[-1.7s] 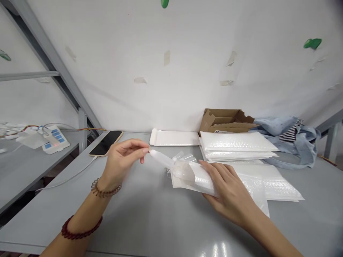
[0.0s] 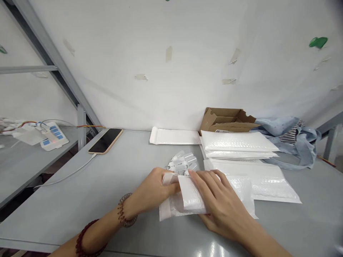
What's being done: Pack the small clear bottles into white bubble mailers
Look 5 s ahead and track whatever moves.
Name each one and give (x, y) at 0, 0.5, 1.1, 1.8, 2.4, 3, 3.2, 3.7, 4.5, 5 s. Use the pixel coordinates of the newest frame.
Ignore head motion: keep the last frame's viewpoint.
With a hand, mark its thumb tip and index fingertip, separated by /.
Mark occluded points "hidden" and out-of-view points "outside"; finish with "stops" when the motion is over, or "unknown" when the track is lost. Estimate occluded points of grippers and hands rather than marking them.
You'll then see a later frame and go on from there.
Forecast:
white bubble mailer: (208, 196) (172, 218) (179, 222) (181, 215) (272, 181) (263, 181) (266, 178) stops
white bubble mailer: (174, 136) (174, 136) (174, 136) (174, 136) (174, 136) (174, 136) (174, 136) (177, 136) (162, 141) (207, 182)
left hand: (184, 187)/(171, 192) (148, 192)/(143, 208) (140, 203)/(145, 209) (132, 194)/(146, 190) (213, 170)/(216, 175) (213, 164)/(206, 172) (185, 146)/(182, 149) (170, 145)/(169, 143) (139, 157)/(138, 165) (203, 219)/(198, 234)
right hand: (204, 199)/(189, 172) (162, 228)/(145, 207) (139, 228)/(140, 205) (172, 219)/(168, 212) (291, 167)/(295, 165) (279, 170)/(288, 172) (289, 168)/(300, 169) (306, 162)/(316, 156) (207, 164)/(210, 142) (221, 202)/(202, 157)

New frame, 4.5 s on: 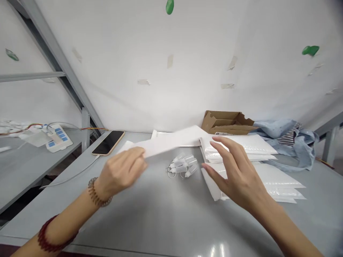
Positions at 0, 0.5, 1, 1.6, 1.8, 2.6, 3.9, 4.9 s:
white bubble mailer: (163, 143) (207, 182) (213, 169) (225, 168) (232, 161) (228, 167) (232, 163) (227, 167)
small clear bottle: (188, 161) hidden hidden hidden hidden hidden (175, 164) hidden
left hand: (142, 157)/(141, 165) (203, 218)/(198, 231) (183, 168)/(183, 154) (180, 160)/(180, 167) (178, 168)/(180, 161) (177, 168)/(175, 165) (176, 169)/(173, 167) (193, 163)/(198, 169)
right hand: (206, 165)/(209, 144) (221, 202)/(202, 158) (222, 179)/(205, 153) (228, 171)/(217, 154) (235, 167)/(226, 151) (231, 172)/(218, 157) (230, 170)/(221, 155) (223, 172)/(213, 157)

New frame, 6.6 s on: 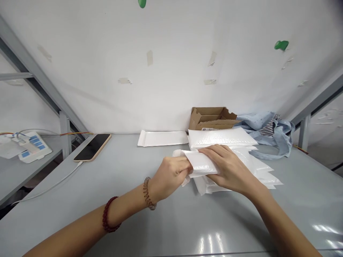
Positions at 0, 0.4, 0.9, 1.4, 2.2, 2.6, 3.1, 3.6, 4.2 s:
white bubble mailer: (214, 163) (218, 159) (212, 168) (204, 175) (244, 157) (229, 160) (237, 170) stops
white bubble mailer: (163, 138) (163, 138) (163, 138) (163, 138) (163, 138) (163, 138) (163, 138) (163, 137) (156, 155)
left hand: (186, 166)/(188, 182) (179, 151)/(179, 145) (178, 162)/(172, 179) (184, 174)/(195, 166) (217, 156)/(213, 172) (209, 161)/(207, 173) (168, 157)/(167, 162) (151, 143)/(156, 145) (148, 167)/(159, 161)
right hand: (208, 167)/(198, 154) (211, 165)/(202, 149) (198, 176)/(184, 164) (203, 180)/(187, 176) (265, 132)/(270, 132) (250, 144)/(255, 144) (249, 131)/(255, 127) (208, 153)/(206, 153) (170, 181)/(180, 141)

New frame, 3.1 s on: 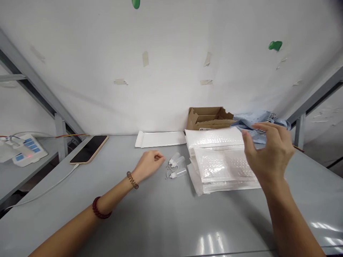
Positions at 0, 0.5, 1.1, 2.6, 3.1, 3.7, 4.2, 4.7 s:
white bubble mailer: (161, 139) (160, 137) (150, 157) (211, 155) (219, 158) (218, 155) (217, 147) (217, 149)
small clear bottle: (179, 173) (179, 173) hidden hidden (175, 174) (184, 157) hidden hidden
small clear bottle: (176, 161) (176, 161) (176, 161) (176, 161) (176, 161) (177, 162) (177, 163) (182, 169)
left hand: (165, 158)/(164, 163) (148, 144)/(153, 146) (143, 168)/(155, 162) (172, 158)/(173, 172) (169, 176)/(166, 180) (182, 157)/(193, 156) (178, 166)/(174, 164) (178, 173)/(178, 172)
right hand: (245, 131)/(251, 127) (204, 154)/(202, 154) (166, 182)/(175, 142) (215, 161)/(197, 145) (207, 171)/(199, 148) (201, 166)/(196, 143) (203, 159)/(202, 138) (202, 160)/(200, 141)

